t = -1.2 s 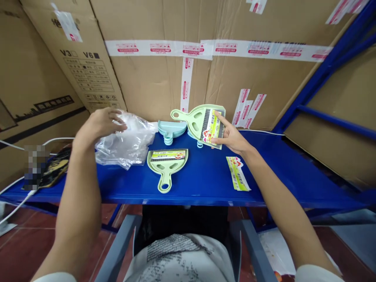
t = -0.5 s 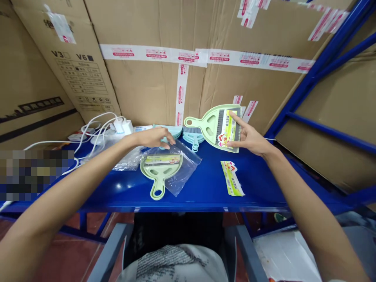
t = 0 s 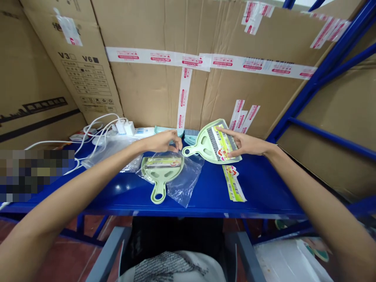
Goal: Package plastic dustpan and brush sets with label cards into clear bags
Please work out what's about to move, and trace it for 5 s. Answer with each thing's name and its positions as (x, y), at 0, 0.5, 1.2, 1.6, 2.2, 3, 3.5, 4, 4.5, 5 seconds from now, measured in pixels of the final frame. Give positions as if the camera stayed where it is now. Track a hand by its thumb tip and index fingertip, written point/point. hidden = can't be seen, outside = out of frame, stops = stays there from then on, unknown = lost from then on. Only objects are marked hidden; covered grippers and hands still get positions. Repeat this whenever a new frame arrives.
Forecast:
green dustpan and brush set with label card: (214, 143) (206, 156) (196, 162) (177, 152) (188, 143) (188, 144) (189, 145) (188, 146) (189, 147) (189, 141)
clear plastic bag: (178, 174) (180, 188) (184, 185) (167, 155) (182, 144) (183, 146) (187, 146) (189, 148) (193, 148) (195, 142)
left hand: (178, 151)/(180, 152) (188, 153)/(191, 152) (196, 149)/(200, 147) (194, 134)/(200, 127) (168, 133)/(169, 125) (167, 137)/(170, 134) (167, 137)/(172, 134) (165, 137)/(170, 135) (168, 135)/(174, 134) (168, 133)/(174, 132)
right hand: (228, 157)/(216, 126) (229, 169)/(206, 134) (220, 172)/(197, 137) (191, 169)/(191, 130) (197, 162)/(199, 127) (196, 151)/(200, 130) (209, 135)/(207, 133) (208, 142)/(207, 137) (205, 140)/(209, 140) (205, 142)/(205, 141)

